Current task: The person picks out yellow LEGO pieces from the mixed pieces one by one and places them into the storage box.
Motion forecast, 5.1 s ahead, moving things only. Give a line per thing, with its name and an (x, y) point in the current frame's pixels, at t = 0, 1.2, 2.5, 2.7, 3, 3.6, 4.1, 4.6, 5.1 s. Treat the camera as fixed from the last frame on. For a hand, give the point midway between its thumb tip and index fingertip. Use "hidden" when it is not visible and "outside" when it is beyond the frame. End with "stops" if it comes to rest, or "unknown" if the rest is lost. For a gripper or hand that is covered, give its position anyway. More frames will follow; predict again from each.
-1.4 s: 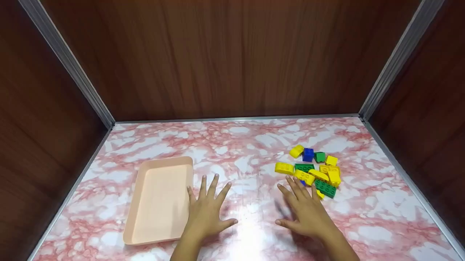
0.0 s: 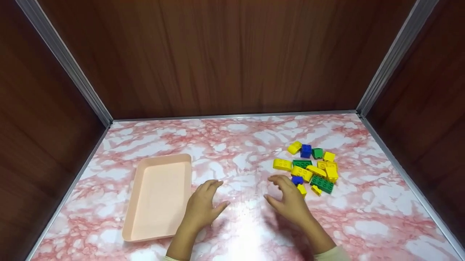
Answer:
pink rectangular storage tray: (158, 197) (158, 197) (161, 196) (166, 193) (172, 189) (178, 183) stops
left hand: (229, 190) (161, 179) (139, 194) (143, 191) (149, 187) (156, 181) stops
right hand: (269, 185) (258, 187) (269, 186) (270, 186) (272, 185) (276, 184) (285, 181) (302, 183) (299, 189)

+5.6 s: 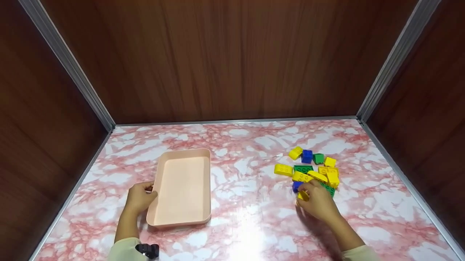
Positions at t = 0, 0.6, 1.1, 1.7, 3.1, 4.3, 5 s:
small yellow sloped LEGO brick: (302, 196) (289, 184) (267, 182) (229, 184) (189, 189) stops
right hand: (301, 193) (288, 183) (266, 180) (230, 182) (191, 188) (213, 182) (250, 177)

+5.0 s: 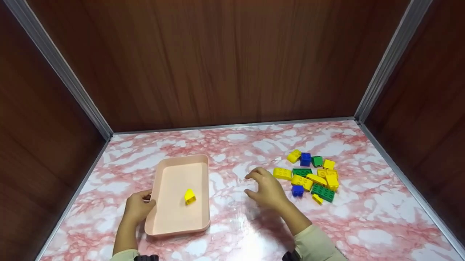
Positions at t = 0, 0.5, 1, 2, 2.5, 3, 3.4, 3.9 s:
wide yellow LEGO brick: (283, 173) (283, 173) (283, 173) (277, 173) (276, 174) (271, 174) (259, 176) (237, 182)
right hand: (249, 183) (263, 179) (273, 178) (279, 174) (280, 174) (271, 173) (261, 176) (243, 181)

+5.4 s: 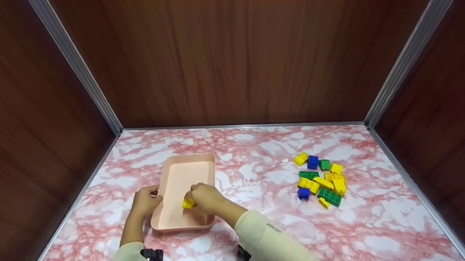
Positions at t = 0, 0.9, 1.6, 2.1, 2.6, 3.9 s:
right hand: (194, 202) (197, 202) (236, 196) (274, 185) (316, 179) (340, 179)

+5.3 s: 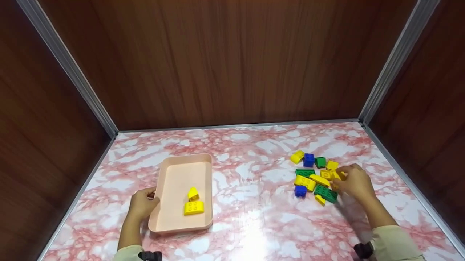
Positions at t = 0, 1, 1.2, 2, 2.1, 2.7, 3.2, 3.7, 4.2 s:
chunky yellow LEGO brick: (339, 175) (296, 171) (285, 171) (241, 178) (234, 178) (202, 183) (199, 187) stops
right hand: (336, 174) (296, 169) (285, 170) (241, 177) (234, 177) (204, 182) (202, 184) (205, 184) (221, 180)

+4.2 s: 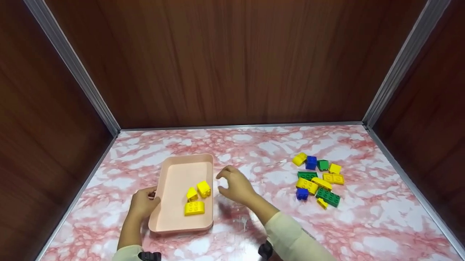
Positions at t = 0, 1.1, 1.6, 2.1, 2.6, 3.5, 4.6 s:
long narrow yellow LEGO piece: (321, 183) (321, 183) (321, 183) (321, 183) (320, 182) (322, 180) (280, 178)
right hand: (222, 180) (290, 171) (317, 171) (322, 176) (319, 179) (321, 174) (277, 170)

